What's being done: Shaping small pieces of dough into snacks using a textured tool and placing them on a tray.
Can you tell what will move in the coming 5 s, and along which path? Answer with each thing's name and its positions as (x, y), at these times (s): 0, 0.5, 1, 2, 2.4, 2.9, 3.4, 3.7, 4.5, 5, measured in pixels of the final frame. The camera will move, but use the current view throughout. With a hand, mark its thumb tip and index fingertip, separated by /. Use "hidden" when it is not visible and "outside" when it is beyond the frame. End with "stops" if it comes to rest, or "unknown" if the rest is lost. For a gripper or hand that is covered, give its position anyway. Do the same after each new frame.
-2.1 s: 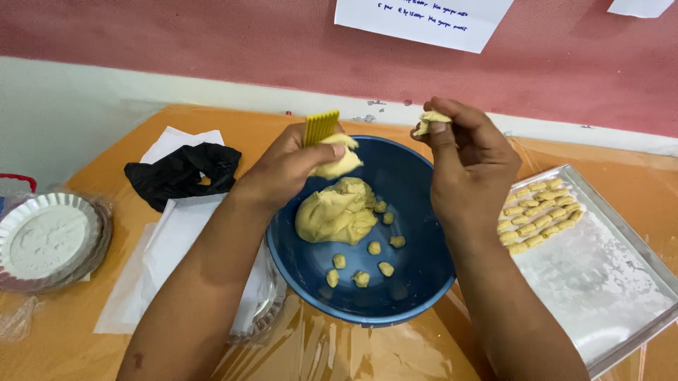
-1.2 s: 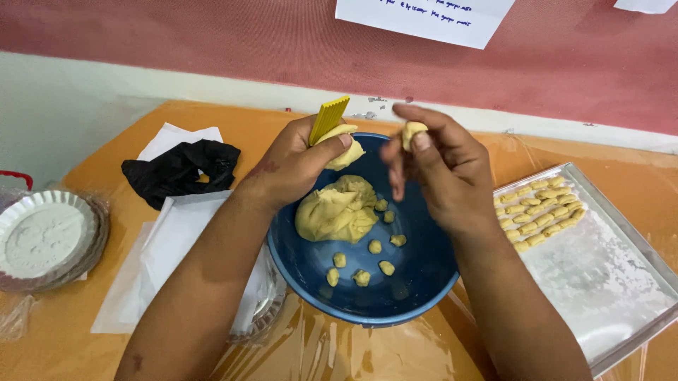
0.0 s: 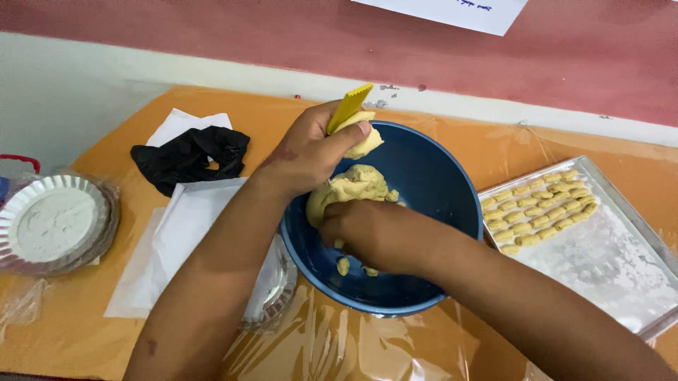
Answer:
yellow ridged plastic tool: (349, 108) (350, 109) (359, 113) (345, 131) (346, 132) (350, 127) (345, 121) (354, 133) (349, 130) (346, 119)
palm-sized lump of dough: (361, 135) (362, 136) (371, 144) (378, 144) (379, 142) (379, 131) (374, 130) (382, 142) (376, 142) (371, 129)
small dough ball: (338, 242) (321, 248) (326, 243) stops
left hand: (366, 124)/(367, 133) (364, 128)/(361, 139) (360, 139)/(373, 135) (379, 133)/(365, 153) (383, 145)/(389, 144) (390, 137)/(391, 121) (377, 130)/(384, 117) (387, 155)/(397, 136) (382, 146)/(381, 152) (388, 146)/(386, 117)
right hand: (340, 243)/(329, 244) (329, 246)/(321, 249) (409, 184)/(405, 130) (390, 140)/(387, 124) (392, 141)/(396, 130) (384, 141)/(390, 117) (378, 143)/(383, 115) (399, 131)/(400, 122) (397, 140)/(391, 137) (394, 147)/(404, 125)

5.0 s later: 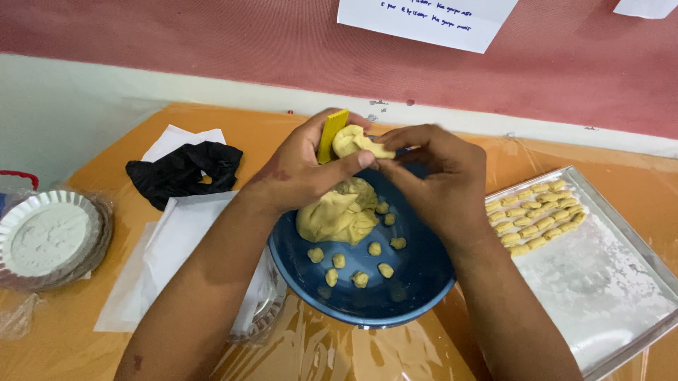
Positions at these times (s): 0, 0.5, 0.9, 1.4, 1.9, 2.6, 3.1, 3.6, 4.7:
yellow ridged plastic tool: (332, 134) (333, 142) (329, 140) (328, 141) (326, 140) (319, 126) (321, 128) (324, 131) (339, 147)
palm-sized lump of dough: (356, 144) (355, 155) (348, 153) (342, 152) (342, 153) (335, 138) (338, 141) (339, 143) (352, 163)
small dough ball: hidden hidden hidden hidden (374, 151) (354, 229) (358, 255) stops
left hand: (373, 160)/(371, 132) (363, 153)/(371, 159) (362, 151)/(362, 159) (365, 158)/(366, 158) (363, 155)/(365, 159) (358, 132)/(351, 143) (359, 135)/(361, 141) (360, 139)/(364, 144) (371, 163)/(372, 154)
right hand: (379, 160)/(388, 140) (376, 151)/(379, 146) (369, 161)/(361, 153) (361, 162)/(356, 150) (377, 154)/(374, 149) (358, 227)/(364, 241) (360, 253)/(348, 253) (355, 252)/(349, 253) (366, 168)/(359, 143)

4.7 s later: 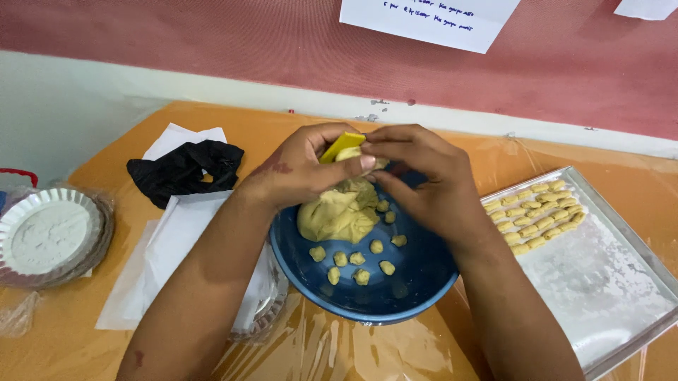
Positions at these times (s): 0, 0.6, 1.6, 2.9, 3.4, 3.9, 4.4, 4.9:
yellow ridged plastic tool: (341, 146) (336, 145) (333, 150) (329, 139) (332, 141) (333, 141) (335, 141) (319, 129)
palm-sized lump of dough: (354, 162) (356, 166) (361, 174) (348, 160) (350, 162) (352, 160) (356, 160) (373, 162)
small dough ball: hidden hidden hidden (392, 164) (384, 215) (383, 231) stops
left hand: (373, 162)/(374, 153) (368, 164)/(370, 159) (371, 171)/(374, 161) (357, 143)/(361, 155) (359, 144)/(363, 157) (359, 146)/(364, 157) (363, 140)/(375, 147) (371, 149)/(351, 126)
right hand: (367, 167)/(361, 142) (374, 160)/(369, 151) (378, 154)/(373, 146) (375, 172)/(384, 157) (380, 207)/(381, 214) (381, 229)/(370, 227) (393, 192)/(384, 178) (370, 178)/(363, 127)

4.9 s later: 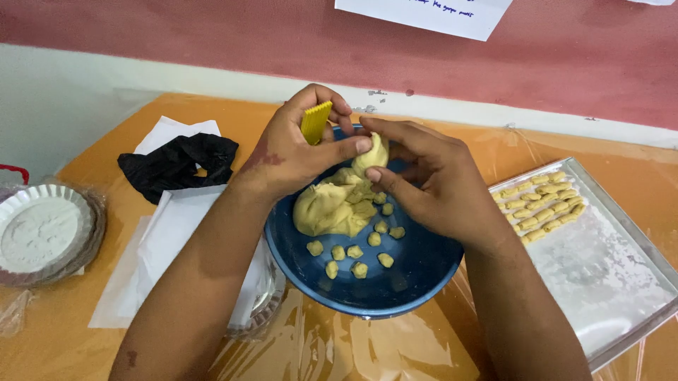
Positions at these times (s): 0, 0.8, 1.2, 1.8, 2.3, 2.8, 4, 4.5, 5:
yellow ridged plastic tool: (315, 122) (327, 126) (326, 126) (326, 121) (350, 138) (354, 155) (352, 155) (349, 160) (343, 155)
palm-sized lump of dough: (371, 156) (346, 162) (346, 162) (346, 162) (346, 162) hidden hidden hidden hidden
small dough piece: (374, 239) (374, 239) (372, 239) (380, 198) (390, 147) (370, 148) (369, 154) (370, 154) (365, 149)
left hand: (368, 142)/(348, 118) (356, 126)/(356, 127) (351, 125)/(359, 119) (348, 123)/(354, 107) (359, 137)/(370, 138) (367, 147)/(370, 170) (367, 155)/(367, 178) (366, 161)/(365, 169) (364, 153)/(360, 176)
right hand: (368, 172)/(359, 119) (393, 196)/(380, 197) (376, 233)/(371, 230) (369, 230)/(365, 219) (395, 127)/(387, 162) (368, 162)/(371, 137) (383, 143)/(375, 142) (387, 136)/(375, 142) (381, 146)/(372, 141)

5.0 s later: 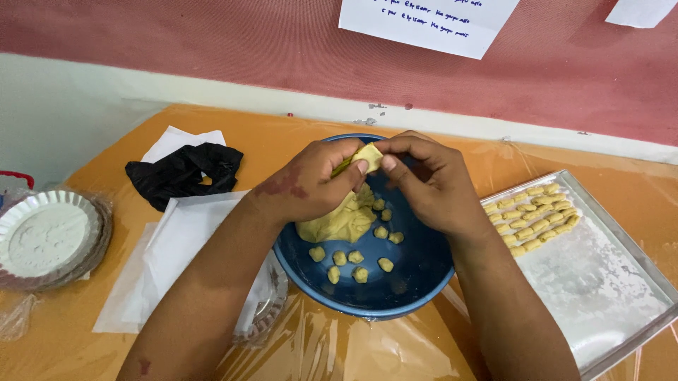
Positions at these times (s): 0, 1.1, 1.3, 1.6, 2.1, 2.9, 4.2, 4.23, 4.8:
yellow ridged plastic tool: (346, 164) (364, 161) (367, 161) (352, 171) (349, 161) (356, 155) (352, 168) (352, 168) (349, 155)
right hand: (382, 156)/(374, 151) (374, 164)/(375, 158) (379, 155)/(376, 155) (378, 158)/(377, 155) (383, 156)/(378, 145) (381, 156)/(377, 149) (385, 155)/(373, 155) (386, 154)/(372, 154) (380, 161)/(380, 128)

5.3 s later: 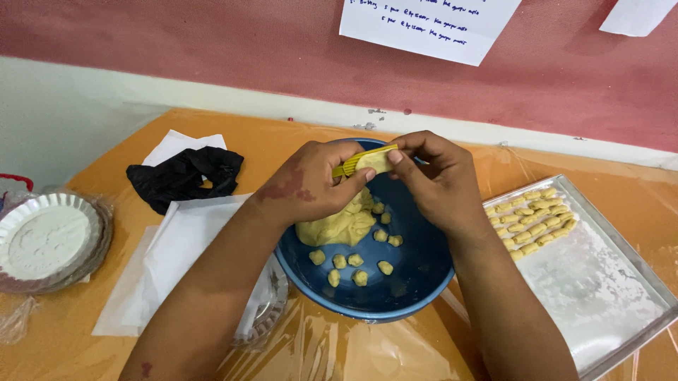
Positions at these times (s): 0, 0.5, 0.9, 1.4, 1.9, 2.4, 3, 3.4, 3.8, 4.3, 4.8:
left hand: (367, 167)/(362, 178) (360, 150)/(353, 184) (358, 149)/(353, 184) (366, 171)/(363, 184) (365, 165)/(361, 193) (364, 171)/(369, 186) (364, 155)/(363, 187) (372, 157)/(358, 181) (368, 165)/(353, 192) (366, 156)/(354, 186) (366, 162)/(352, 185)
right hand: (393, 153)/(389, 148) (402, 148)/(387, 153) (396, 150)/(383, 148) (380, 163)/(378, 149) (382, 159)/(383, 149) (386, 157)/(385, 147) (377, 168)/(378, 148) (383, 160)/(377, 149) (382, 164)/(377, 152) (395, 149)/(388, 146) (391, 152)/(388, 136)

